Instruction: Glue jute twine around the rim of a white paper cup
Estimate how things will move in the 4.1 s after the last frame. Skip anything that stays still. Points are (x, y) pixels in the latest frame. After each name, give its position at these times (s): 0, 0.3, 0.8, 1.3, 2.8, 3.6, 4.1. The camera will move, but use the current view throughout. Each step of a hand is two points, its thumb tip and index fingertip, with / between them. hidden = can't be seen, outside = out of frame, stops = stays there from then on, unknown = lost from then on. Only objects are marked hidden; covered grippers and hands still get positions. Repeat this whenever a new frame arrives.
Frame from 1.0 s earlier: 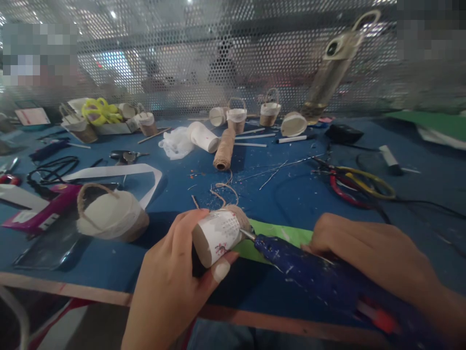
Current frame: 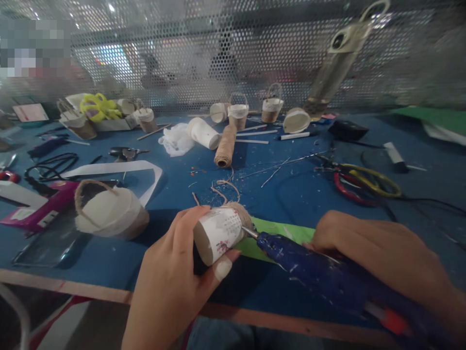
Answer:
right hand: (319, 252)/(322, 263) (315, 253)/(321, 264) (313, 251)/(319, 262) (314, 255)/(320, 265) (316, 245)/(319, 263) (322, 252)/(322, 264) (321, 238)/(324, 259)

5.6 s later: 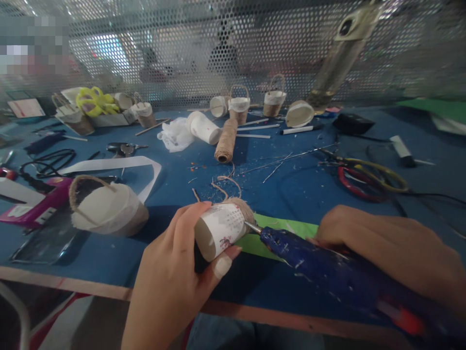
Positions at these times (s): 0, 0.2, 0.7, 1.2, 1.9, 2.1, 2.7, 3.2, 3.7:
left hand: (228, 241)/(211, 208) (229, 240)/(211, 208) (230, 242)/(211, 208) (228, 242)/(212, 209) (226, 238)/(210, 207) (224, 237)/(207, 206) (220, 232)/(203, 204) (222, 238)/(206, 209) (224, 238)/(206, 205)
right hand: (319, 241)/(324, 258) (326, 239)/(325, 255) (327, 240)/(322, 256) (328, 237)/(326, 255) (323, 236)/(325, 258) (322, 245)/(327, 259) (328, 238)/(333, 256) (329, 243)/(333, 264) (326, 251)/(334, 266)

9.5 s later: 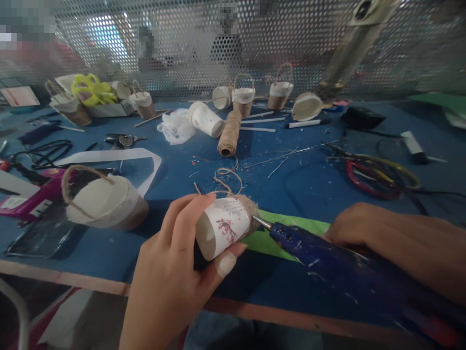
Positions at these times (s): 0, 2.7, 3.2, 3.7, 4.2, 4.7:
right hand: (347, 236)/(330, 251) (344, 226)/(328, 252) (341, 226)/(331, 253) (357, 237)/(329, 254) (341, 232)/(331, 252) (339, 228)/(330, 251)

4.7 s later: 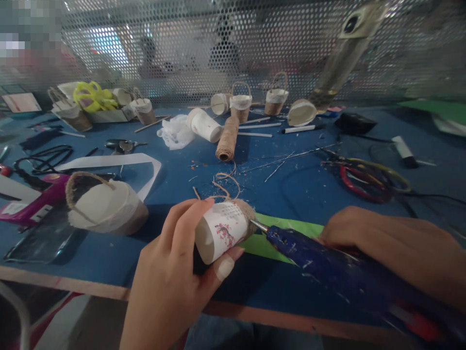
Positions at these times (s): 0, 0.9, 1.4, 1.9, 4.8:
right hand: (331, 231)/(324, 254) (342, 240)/(329, 258) (322, 238)/(323, 249) unknown

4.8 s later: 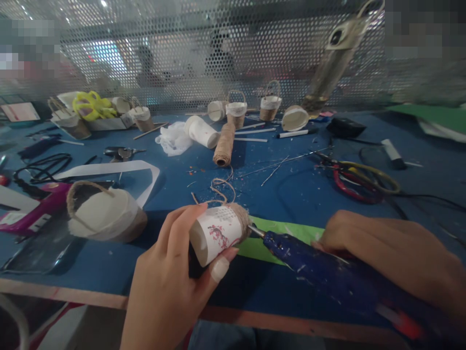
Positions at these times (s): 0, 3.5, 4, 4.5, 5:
white printed paper cup with twine-wrapped rim: (219, 233) (224, 233) (228, 237) (223, 232) (226, 236)
dark blue hot glue gun: (349, 284) hidden (355, 280) (355, 289) (321, 221)
left hand: (223, 242)/(205, 210) (213, 247)/(226, 224) (212, 251)/(235, 240) (211, 247)/(228, 227) (211, 248)/(233, 236)

